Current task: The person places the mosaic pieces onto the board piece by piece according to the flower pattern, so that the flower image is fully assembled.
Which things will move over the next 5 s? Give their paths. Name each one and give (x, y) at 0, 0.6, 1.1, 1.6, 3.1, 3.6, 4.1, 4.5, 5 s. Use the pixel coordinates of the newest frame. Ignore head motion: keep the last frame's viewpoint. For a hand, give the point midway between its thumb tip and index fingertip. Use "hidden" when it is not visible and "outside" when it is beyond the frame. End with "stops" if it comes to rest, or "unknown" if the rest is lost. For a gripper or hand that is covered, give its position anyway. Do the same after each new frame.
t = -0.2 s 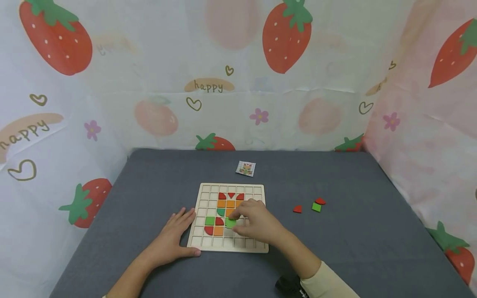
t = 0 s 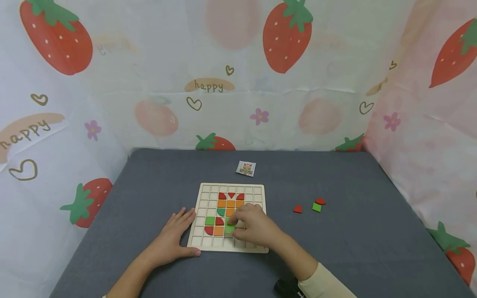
right hand: (228, 224) (226, 228) (226, 228) (226, 228) (292, 206) (291, 206) (289, 205) (286, 205) (285, 204)

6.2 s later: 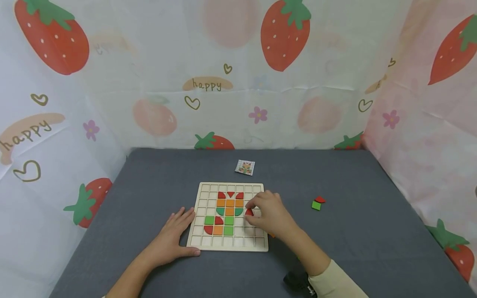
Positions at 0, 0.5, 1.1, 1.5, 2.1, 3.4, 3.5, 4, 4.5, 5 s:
red quarter-circle tile: (249, 213) (241, 219) stops
green square tile: (316, 205) (316, 205) (316, 205) (316, 205) (316, 205) (316, 205) (316, 205) (316, 205) (315, 205) (307, 200)
right hand: (242, 210) (235, 216) (234, 217) (234, 218) (235, 217) (283, 196) (292, 196) (307, 202) (307, 202) (299, 198)

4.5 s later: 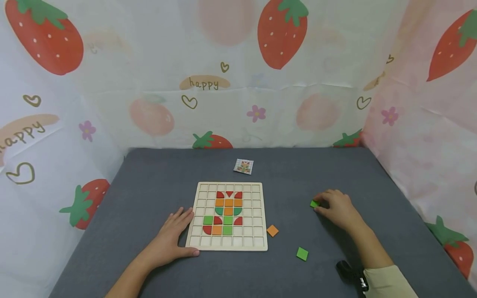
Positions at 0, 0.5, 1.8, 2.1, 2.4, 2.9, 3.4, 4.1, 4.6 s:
green square tile: (315, 204) (306, 199) (249, 219) stops
right hand: (306, 201) (298, 197) (244, 215) (244, 216) (243, 216) (244, 215) (285, 194) (308, 193) (308, 193)

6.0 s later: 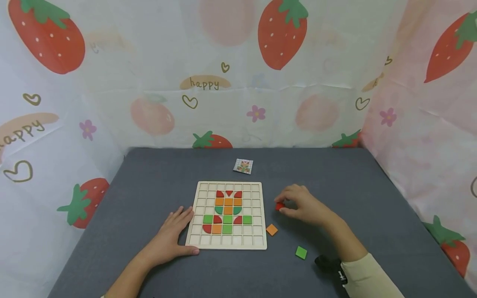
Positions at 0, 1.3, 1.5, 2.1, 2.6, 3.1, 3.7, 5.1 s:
red quarter-circle tile: (279, 206) (247, 228) stops
orange square tile: (272, 229) (272, 229) (272, 229) (272, 229) (272, 229) (272, 229) (272, 230) (244, 226)
right hand: (272, 203) (242, 225) (241, 225) (240, 226) (243, 225) (262, 220) (266, 224) (241, 222)

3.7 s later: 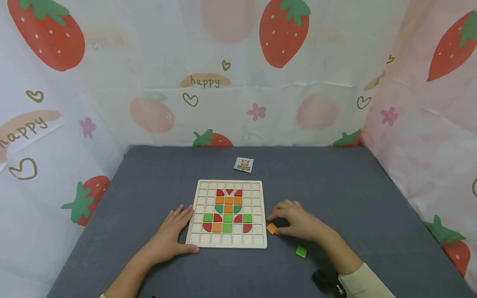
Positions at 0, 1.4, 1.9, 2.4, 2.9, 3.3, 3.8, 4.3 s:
orange square tile: (272, 228) (244, 223) (238, 225) stops
right hand: (266, 222) (241, 220) (233, 221) (233, 223) (233, 223) (251, 216) (285, 230) (290, 246)

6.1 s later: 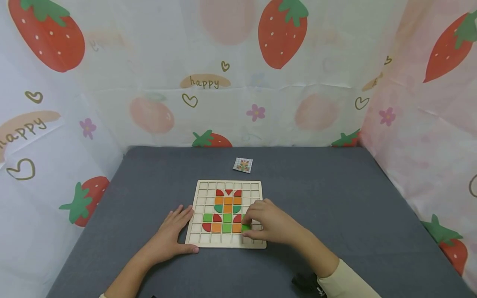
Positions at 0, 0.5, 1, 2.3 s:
green square tile: (246, 228) (226, 234) stops
right hand: (241, 226) (221, 231) stops

